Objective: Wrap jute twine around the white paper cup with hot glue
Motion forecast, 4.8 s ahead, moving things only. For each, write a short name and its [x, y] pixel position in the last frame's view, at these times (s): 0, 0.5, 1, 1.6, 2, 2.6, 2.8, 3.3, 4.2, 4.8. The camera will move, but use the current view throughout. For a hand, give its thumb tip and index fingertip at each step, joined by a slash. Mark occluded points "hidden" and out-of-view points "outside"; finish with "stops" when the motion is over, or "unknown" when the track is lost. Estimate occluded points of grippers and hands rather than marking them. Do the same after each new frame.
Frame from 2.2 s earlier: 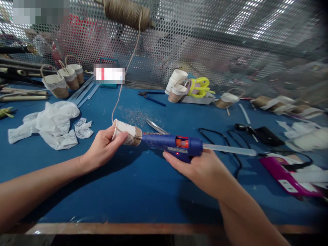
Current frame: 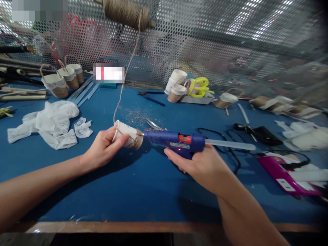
white paper cup with twine wrapping: [128, 135] [127, 134] [130, 136] [131, 137] [129, 136] [128, 135] [130, 137] [132, 140] [133, 145] [134, 149]
blue hot glue gun: [179, 141] [175, 145] [180, 142] [181, 141] [181, 143] [179, 145] [182, 141] [179, 136] [183, 119] [183, 119]
jute twine strand: [121, 94] [121, 94] [121, 94] [121, 94] [121, 94] [121, 94] [121, 94] [121, 94] [121, 94] [157, 89]
left hand: [127, 136]/[130, 142] [126, 134]/[128, 139] [127, 139]/[125, 150] [127, 141]/[124, 152] [126, 137]/[127, 146] [126, 136]/[127, 142] [127, 139]/[125, 150] [129, 146]/[124, 157] [130, 146]/[130, 156] [135, 149]/[139, 153]
right hand: [164, 149]/[176, 162] [170, 154]/[163, 154] [167, 151]/[177, 163] [165, 149]/[178, 158] [177, 154]/[165, 159] [175, 154]/[166, 156] [170, 150]/[174, 160] [165, 147]/[172, 154] [144, 119]/[141, 122] [151, 129]/[149, 130]

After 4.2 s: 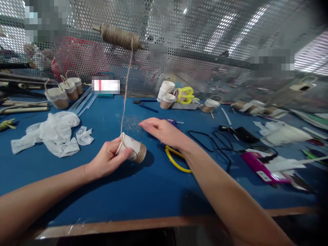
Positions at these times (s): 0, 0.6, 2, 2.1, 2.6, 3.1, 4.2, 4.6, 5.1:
white paper cup with twine wrapping: [132, 148] [134, 152] [136, 156] [136, 156] [132, 146] [130, 149] [140, 179] [140, 176] [134, 153]
jute twine strand: [125, 99] [149, 102] [143, 102] [143, 102] [136, 102] [135, 103] [129, 102] [123, 107] [124, 105]
spool of jute twine: [120, 38] [120, 38] [120, 38] [120, 38] [120, 38] [120, 38] [132, 21] [118, 35] [121, 38]
left hand: [130, 149]/[130, 158] [134, 151]/[137, 155] [134, 159]/[127, 171] [134, 160]/[127, 172] [130, 153]/[133, 157] [133, 142]/[134, 144] [142, 173]/[146, 177] [140, 169]/[144, 171] [136, 151]/[137, 151]
right hand: [141, 125]/[138, 128] [147, 133]/[145, 134] [139, 141]/[140, 142] [139, 142]/[140, 142] [143, 137]/[138, 139] [139, 142]/[136, 134] [136, 137]/[129, 140] [136, 151]/[131, 155] [138, 143]/[137, 143]

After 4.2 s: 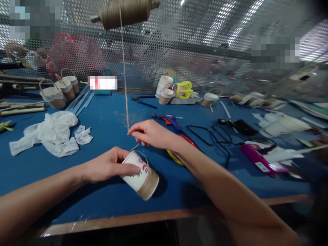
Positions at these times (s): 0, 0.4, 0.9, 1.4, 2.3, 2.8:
white paper cup with twine wrapping: [139, 175] [139, 173] [133, 150] [131, 156] [125, 142] [122, 138]
blue hot glue gun: [169, 120] [169, 120] [169, 120] [169, 120] [172, 108] [161, 137]
jute twine strand: [126, 99] [121, 104] [121, 103] [115, 103] [111, 99] [111, 99]
spool of jute twine: [125, 12] [112, 29] [115, 32] stops
left hand: [142, 170]/[145, 173] [139, 166]/[143, 167] [135, 148]/[136, 148] [135, 147]/[133, 153] [128, 139]/[129, 141] [125, 134]/[126, 137]
right hand: [135, 134]/[128, 137] [135, 148]/[131, 152] [137, 140]/[136, 140] [135, 140]/[131, 147] [166, 123]/[167, 121] [154, 147]/[160, 152]

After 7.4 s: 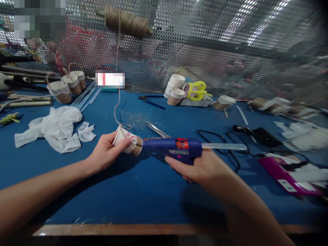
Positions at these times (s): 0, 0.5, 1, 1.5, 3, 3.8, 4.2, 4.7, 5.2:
white paper cup with twine wrapping: [128, 141] [131, 144] [131, 146] [134, 157] [138, 159] [138, 160] [136, 153] [133, 142] [137, 155]
blue hot glue gun: [178, 139] [177, 133] [176, 121] [178, 124] stops
jute twine strand: [119, 98] [119, 98] [119, 98] [120, 98] [133, 105] [129, 107] [128, 105] [124, 102] [122, 105]
left hand: [132, 139]/[134, 140] [132, 146]/[134, 150] [132, 147]/[135, 148] [136, 157]/[134, 163] [140, 158]/[143, 160] [139, 161]/[142, 161] [136, 158]/[138, 159] [137, 147]/[140, 142] [140, 165]/[141, 168]

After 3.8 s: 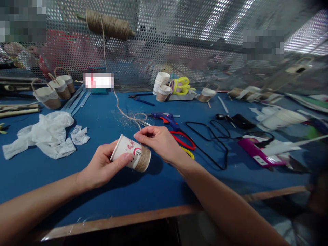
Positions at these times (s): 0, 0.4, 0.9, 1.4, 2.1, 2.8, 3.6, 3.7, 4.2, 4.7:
white paper cup with twine wrapping: [132, 154] [129, 148] [125, 138] [131, 150] stops
jute twine strand: [118, 107] [118, 105] [113, 102] [112, 105] [109, 107] [120, 106] [126, 105] [125, 105] [124, 105] [122, 106]
left hand: [132, 155]/[136, 155] [130, 152]/[132, 153] [129, 142]/[132, 138] [134, 159]/[136, 162] [133, 164]/[129, 169] [134, 155]/[135, 155] [133, 152]/[134, 153] [133, 152]/[134, 153] [135, 157]/[134, 159] [134, 157]/[133, 159]
right hand: [134, 136]/[135, 138] [138, 127]/[136, 129] [135, 146]/[136, 132] [135, 135]/[131, 140] [133, 139]/[131, 139] [138, 132]/[140, 135] [140, 131]/[142, 135] [141, 131]/[143, 135] [137, 134]/[140, 138] [135, 137]/[138, 141]

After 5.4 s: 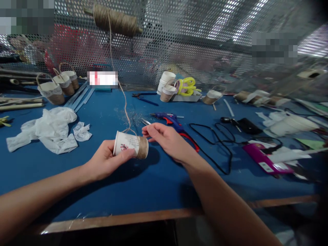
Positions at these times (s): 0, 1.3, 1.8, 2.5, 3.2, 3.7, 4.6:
white paper cup with twine wrapping: [131, 146] [124, 142] [125, 139] stops
blue hot glue gun: [170, 118] hidden [171, 123] [163, 132] [163, 133] [164, 135] [164, 137]
left hand: [135, 152]/[137, 154] [129, 143]/[130, 144] [129, 144]/[132, 145] [129, 143]/[132, 146] [130, 141]/[132, 144] [129, 142]/[132, 143] [130, 138]/[132, 142]

